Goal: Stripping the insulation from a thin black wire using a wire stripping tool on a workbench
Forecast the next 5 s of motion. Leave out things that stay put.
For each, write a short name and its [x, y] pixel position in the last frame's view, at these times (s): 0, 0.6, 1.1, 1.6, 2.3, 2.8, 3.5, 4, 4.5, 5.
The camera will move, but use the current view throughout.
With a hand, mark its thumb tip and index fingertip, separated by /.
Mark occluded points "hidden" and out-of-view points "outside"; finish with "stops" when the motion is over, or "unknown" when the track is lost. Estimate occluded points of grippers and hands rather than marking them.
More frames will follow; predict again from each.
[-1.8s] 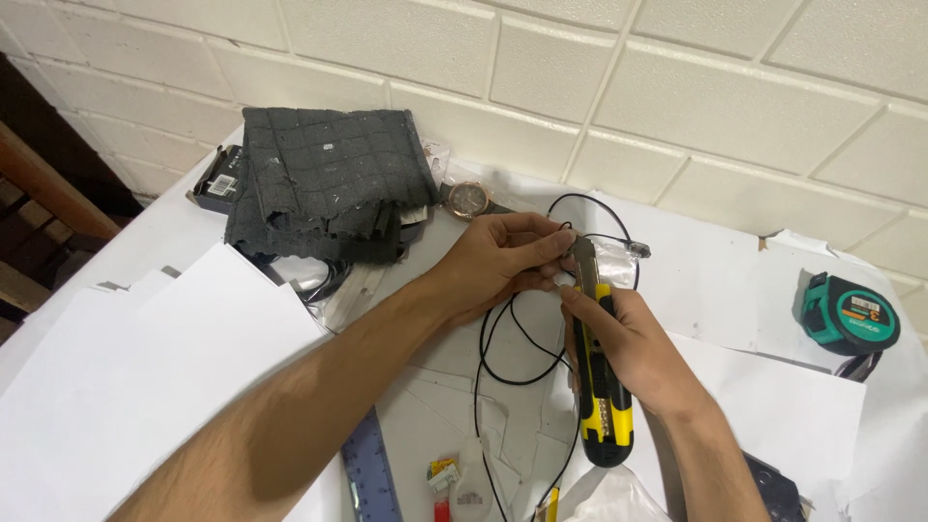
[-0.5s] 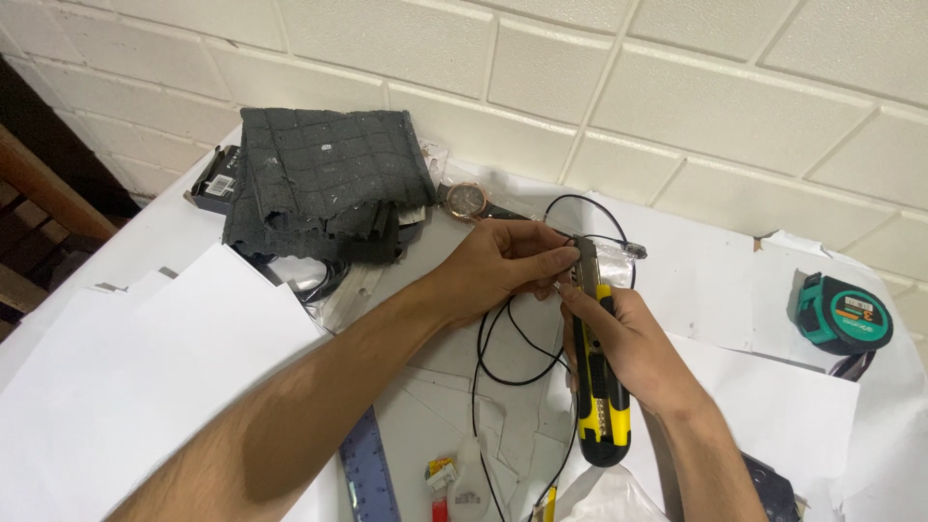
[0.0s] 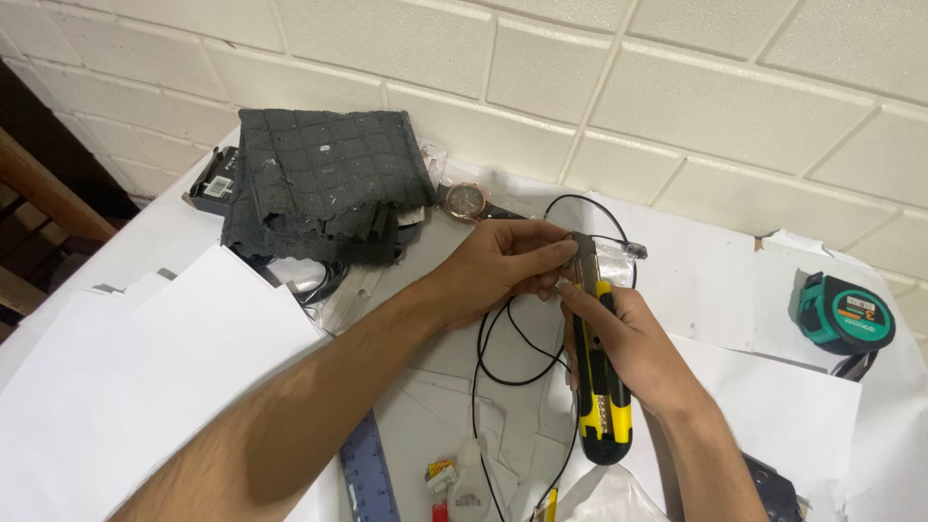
left hand: [574, 245]/[582, 245] [561, 228]/[571, 230] [568, 234]/[568, 235] [568, 240]/[568, 245] [572, 243]/[573, 245] [573, 242]/[576, 241] [563, 230]/[571, 230] [564, 230]/[567, 234] [569, 242]/[570, 243] [573, 244]/[574, 245]

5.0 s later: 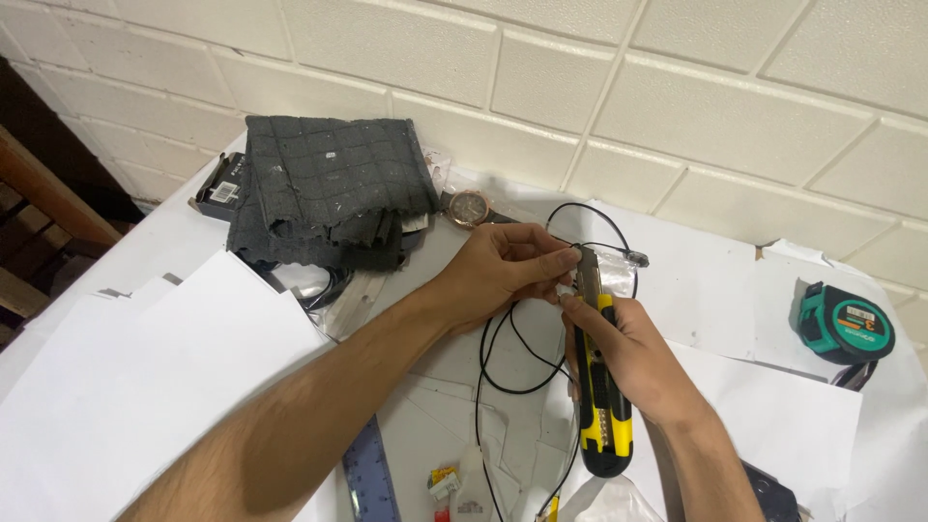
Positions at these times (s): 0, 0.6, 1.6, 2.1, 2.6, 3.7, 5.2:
left hand: [576, 253]/[577, 253] [579, 261]/[580, 259] [568, 234]/[576, 229] [564, 227]/[575, 236] [569, 241]/[576, 241] [565, 237]/[570, 237] [564, 233]/[572, 232]

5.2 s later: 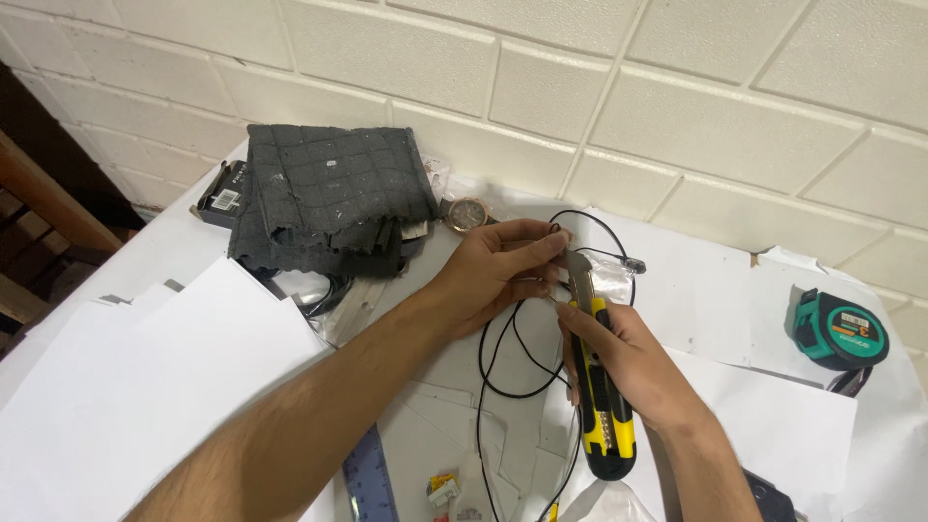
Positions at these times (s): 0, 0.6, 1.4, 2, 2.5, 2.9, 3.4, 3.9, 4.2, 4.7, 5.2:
left hand: [561, 241]/[569, 240] [559, 241]/[568, 244] [565, 251]/[556, 257] [564, 258]/[568, 257] [566, 260]/[564, 261] [566, 259]/[567, 261] [564, 250]/[578, 240] [564, 256]/[556, 260] [568, 262]/[564, 265] [569, 265]/[568, 269] [573, 268]/[576, 270]

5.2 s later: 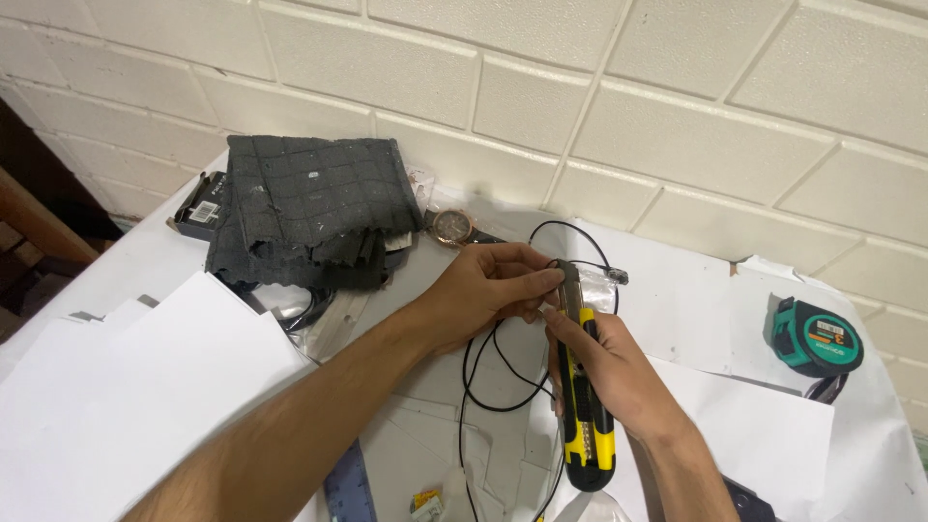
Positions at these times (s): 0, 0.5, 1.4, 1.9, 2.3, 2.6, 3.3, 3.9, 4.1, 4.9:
left hand: [555, 278]/[558, 280] [548, 260]/[565, 255] [553, 273]/[570, 274] [555, 278]/[569, 283] [555, 275]/[569, 277] [551, 265]/[565, 263] [552, 263]/[552, 267] [557, 272]/[569, 272] [552, 266]/[573, 262] [550, 260]/[560, 260]

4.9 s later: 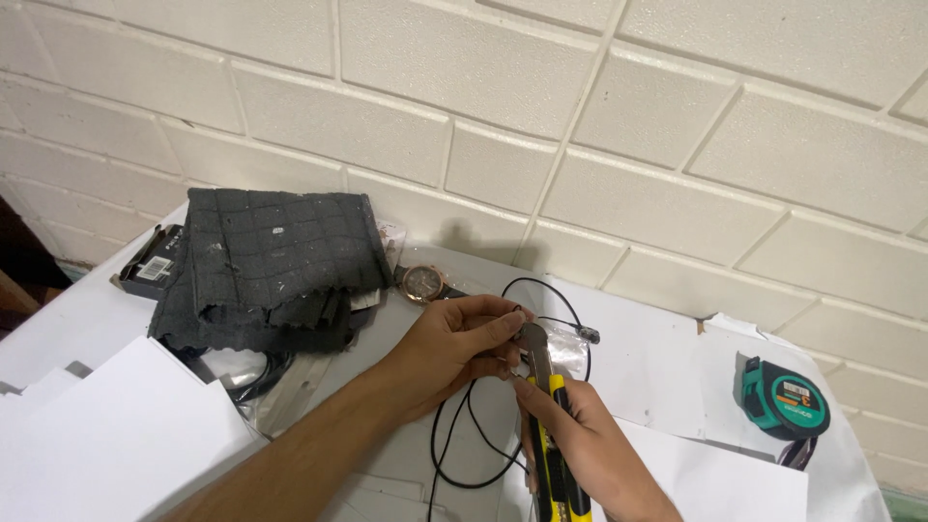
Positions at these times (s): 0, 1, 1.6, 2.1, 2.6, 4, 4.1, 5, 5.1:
yellow and black utility knife: [552, 449] [552, 448] [551, 421] [561, 411] [549, 440] [542, 453] stops
thin black wire: [468, 400] [469, 398] [468, 371] [479, 368] [464, 397] stops
left hand: [519, 320]/[529, 320] [520, 320]/[527, 317] [524, 293]/[528, 291] [529, 290]/[541, 287] [519, 325]/[525, 326] [521, 347]/[527, 337] [521, 348]/[527, 339] [505, 319]/[517, 310] [508, 319]/[521, 308]
right hand: [516, 379]/[531, 433] [517, 379]/[530, 429] [517, 363]/[512, 405] [529, 358]/[530, 388] [516, 370]/[518, 424] [503, 379]/[497, 429] [504, 380]/[499, 428] [507, 388]/[498, 436] [508, 389]/[498, 435]

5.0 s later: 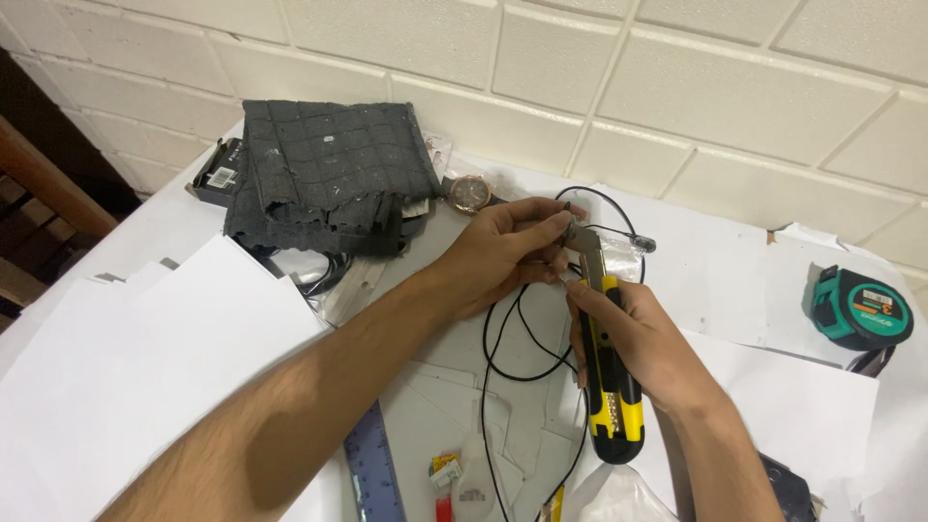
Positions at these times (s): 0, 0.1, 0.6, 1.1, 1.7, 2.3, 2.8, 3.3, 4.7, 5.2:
left hand: [568, 216]/[579, 211] [570, 216]/[583, 209] [571, 221]/[578, 220] [569, 220]/[571, 229] [569, 215]/[574, 224] [573, 228]/[577, 231] [574, 226]/[579, 223] [576, 230]/[580, 230] [577, 232]/[584, 223] [578, 237]/[587, 226]

